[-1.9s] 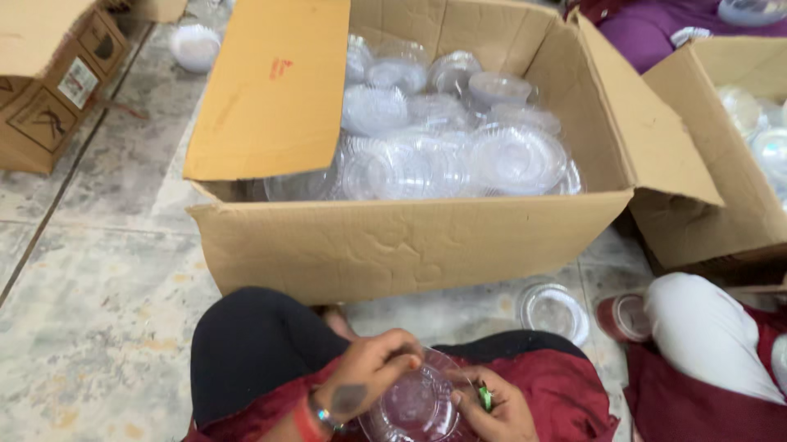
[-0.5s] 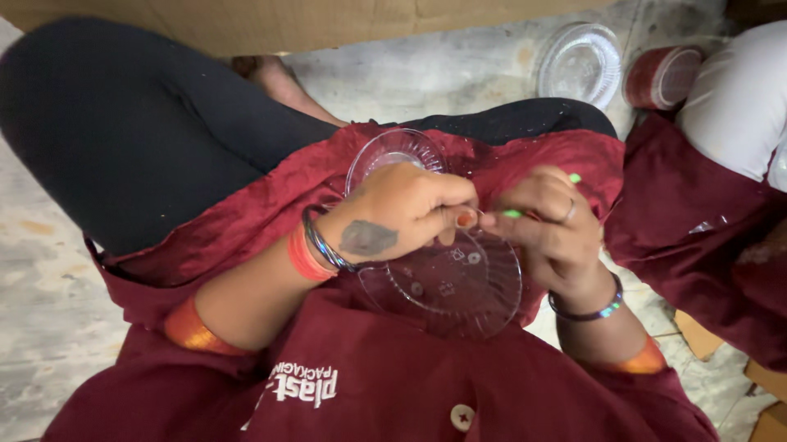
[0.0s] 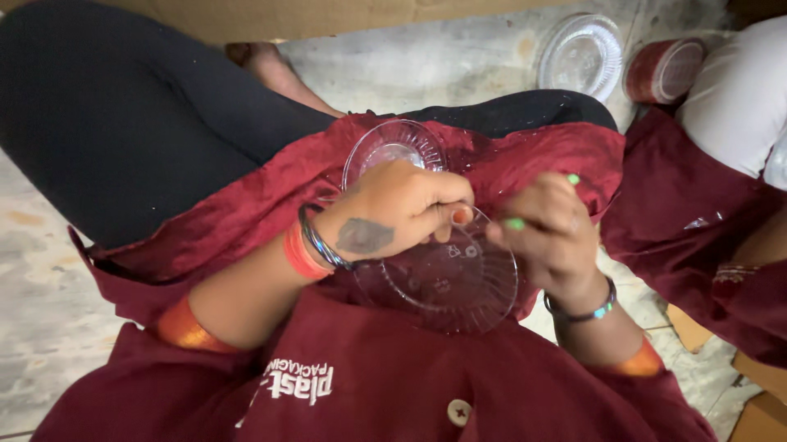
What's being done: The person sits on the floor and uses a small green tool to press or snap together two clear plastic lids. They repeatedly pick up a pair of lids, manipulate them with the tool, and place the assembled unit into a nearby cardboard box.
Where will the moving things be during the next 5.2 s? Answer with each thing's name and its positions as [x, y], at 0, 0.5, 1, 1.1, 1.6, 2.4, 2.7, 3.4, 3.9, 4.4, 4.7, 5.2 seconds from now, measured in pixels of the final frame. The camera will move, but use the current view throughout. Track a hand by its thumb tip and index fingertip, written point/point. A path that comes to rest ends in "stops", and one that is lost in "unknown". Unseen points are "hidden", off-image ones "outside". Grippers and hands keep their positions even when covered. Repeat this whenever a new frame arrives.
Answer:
clear fluted plastic lid: [437, 270] [431, 266] [425, 265] [426, 261] [417, 223] [443, 259] [447, 269] [429, 263] [428, 268] [394, 263] [396, 277] [397, 278]
small green cutter: [541, 204] [541, 253] [534, 258] [531, 253] [518, 228] [498, 190] [523, 191] [530, 227] [522, 212] [522, 245] [500, 235] [501, 242]
left hand: [458, 210]/[457, 217] [446, 206]/[445, 215] [439, 207]/[441, 216] [438, 204]/[441, 213] [395, 156]/[405, 167] [466, 199]/[466, 193] [467, 204]/[471, 204] [440, 197]/[445, 201] [422, 201]/[433, 205] [397, 200]/[400, 206] [400, 212]/[403, 215] [402, 206]/[402, 212]
right hand: [505, 234]/[497, 232] [495, 277]/[507, 281] [495, 274]/[499, 277] [503, 263]/[506, 261] [517, 270]/[539, 255] [501, 193]/[490, 177] [500, 217]/[491, 213] [518, 245]/[502, 249] [487, 235]/[480, 231] [479, 271]/[480, 264] [459, 260]/[454, 257] [451, 266]/[456, 255]

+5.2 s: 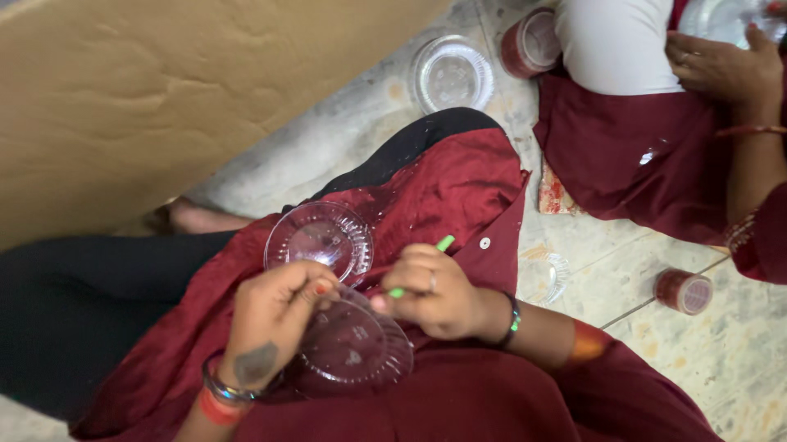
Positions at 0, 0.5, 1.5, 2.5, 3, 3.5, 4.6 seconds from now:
clear fluted plastic lid: [343, 343] [352, 267] [367, 309] [349, 320] [350, 313] [351, 319] [351, 334]
small green cutter: [418, 270] [434, 235] [418, 220] [439, 241] [455, 238] [443, 255] [444, 284]
left hand: [322, 277]/[327, 281] [290, 232]/[293, 202] [332, 263]/[349, 241] [351, 258]/[354, 258] [351, 250]/[357, 250] [348, 262]/[355, 258] [324, 275]/[334, 279]
right hand: [386, 311]/[373, 302] [431, 262]/[429, 209] [406, 251]/[394, 251] [411, 281]/[417, 281] [418, 272]/[420, 279] [416, 286]/[423, 287] [424, 302]/[423, 303]

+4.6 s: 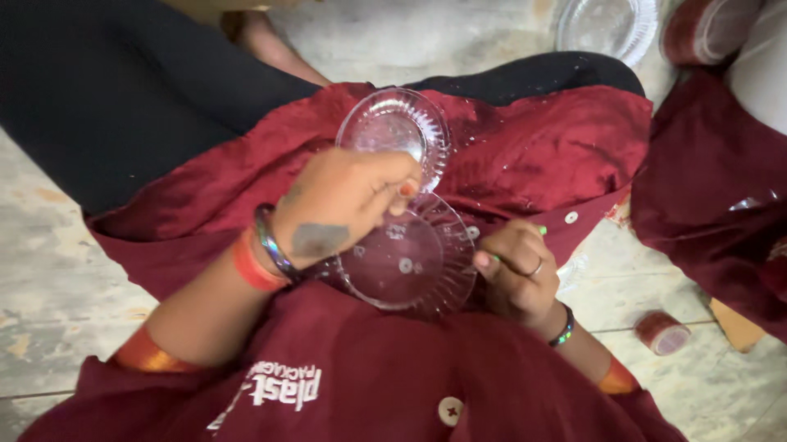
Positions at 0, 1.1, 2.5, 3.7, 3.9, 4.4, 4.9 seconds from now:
clear fluted plastic lid: [403, 254] [418, 232] [427, 241] [407, 237] [419, 239] [401, 241] [423, 158]
small green cutter: [516, 246] [513, 153] hidden [525, 236] [521, 238] [512, 244] [521, 166]
left hand: [399, 181]/[409, 190] [439, 165]/[445, 149] [435, 178]/[450, 176] [392, 170]/[406, 168] [415, 172]/[426, 168] [373, 168]/[386, 168] [362, 158]/[343, 90]
right hand: [480, 254]/[489, 255] [514, 157]/[503, 137] [503, 204]/[503, 199] [482, 247]/[483, 248] [503, 217]/[500, 218] [471, 268]/[483, 264] [484, 155]/[497, 124]

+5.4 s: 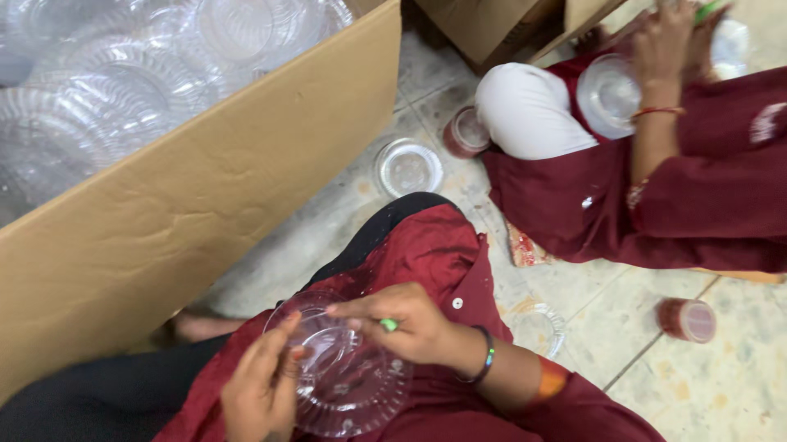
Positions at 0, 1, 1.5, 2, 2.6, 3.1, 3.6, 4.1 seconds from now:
clear fluted plastic lid: [346, 368] [358, 391] [350, 382] [366, 387] [365, 386] [374, 392] [354, 380] [359, 381]
small green cutter: [387, 324] [378, 317] [389, 324] [399, 330] [415, 314] [404, 318] [415, 303] hidden
left hand: [294, 350]/[291, 319] [338, 335]/[346, 319] [314, 335]/[339, 321] [343, 339]/[368, 322] [335, 336]/[366, 321] [351, 346]/[376, 327] [324, 335]/[348, 319] [341, 342]/[351, 337]
right hand: [354, 325]/[339, 315] [383, 317]/[376, 310] [415, 314]/[401, 308] [411, 323]/[398, 325] [431, 348]/[408, 342] [413, 331]/[397, 338] [434, 299]/[419, 303] [406, 322]/[401, 321]

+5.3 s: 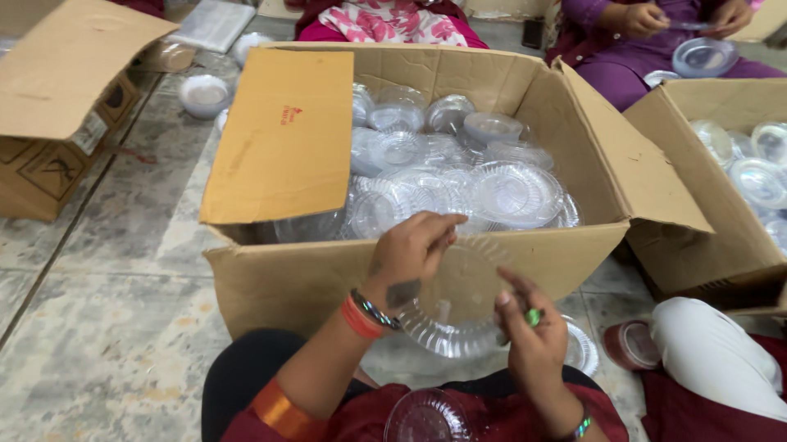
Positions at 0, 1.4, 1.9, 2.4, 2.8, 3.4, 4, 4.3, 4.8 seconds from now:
clear fluted plastic lid: [457, 295] [411, 240] [411, 244] [413, 265] [456, 279] [436, 317] [432, 315] [433, 319] [454, 308]
small green cutter: [532, 317] [481, 242] [483, 252] [484, 284] [533, 300] [507, 305] [508, 309] [500, 314] [537, 338]
left hand: [449, 236]/[463, 219] [395, 197]/[395, 168] [394, 196]/[395, 177] [404, 218]/[402, 207] [429, 234]/[437, 211] [439, 267]/[440, 255] [438, 265]/[438, 254] [440, 269]/[447, 254] [434, 263]/[443, 239]
right hand: [503, 298]/[502, 275] [453, 227]/[455, 208] [456, 235]/[458, 217] [460, 264]/[463, 245] [528, 295]/[524, 248] [476, 305]/[478, 262] [477, 315]/[480, 265] [473, 302]/[477, 264] [511, 303]/[519, 289]

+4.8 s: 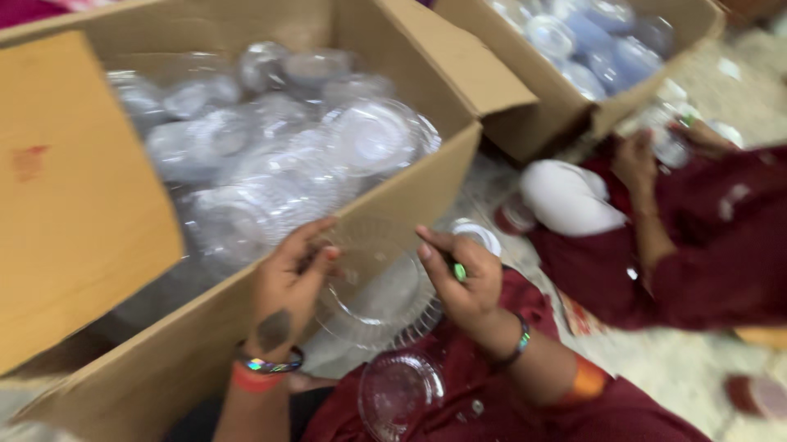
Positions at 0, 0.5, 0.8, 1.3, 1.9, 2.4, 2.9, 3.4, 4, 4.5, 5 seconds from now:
clear fluted plastic lid: [375, 284] [398, 278] [416, 288] [428, 379] [445, 355] [455, 340] [464, 350] [451, 346] [438, 349] [480, 427] [476, 435]
small green cutter: [457, 270] [489, 294] [510, 307] [461, 293] hidden hidden hidden hidden hidden [496, 368] [509, 385]
left hand: [333, 250]/[330, 220] [345, 266]/[334, 225] [364, 266]/[361, 235] [420, 330]/[418, 320] [469, 338]/[473, 325] [459, 346]/[455, 342] [466, 356]/[460, 350] [448, 354]/[442, 352] [430, 355]/[425, 354] [448, 372]/[450, 347] [437, 386]/[435, 362]
right hand: [423, 250]/[424, 235] [456, 268]/[457, 247] [477, 273]/[482, 258] [462, 299]/[439, 285] [484, 324]/[471, 309] [485, 318]/[472, 308] [485, 332]/[475, 321] [498, 311]/[485, 292] [441, 318]/[430, 297] [488, 348]/[472, 358] outside/[501, 388]

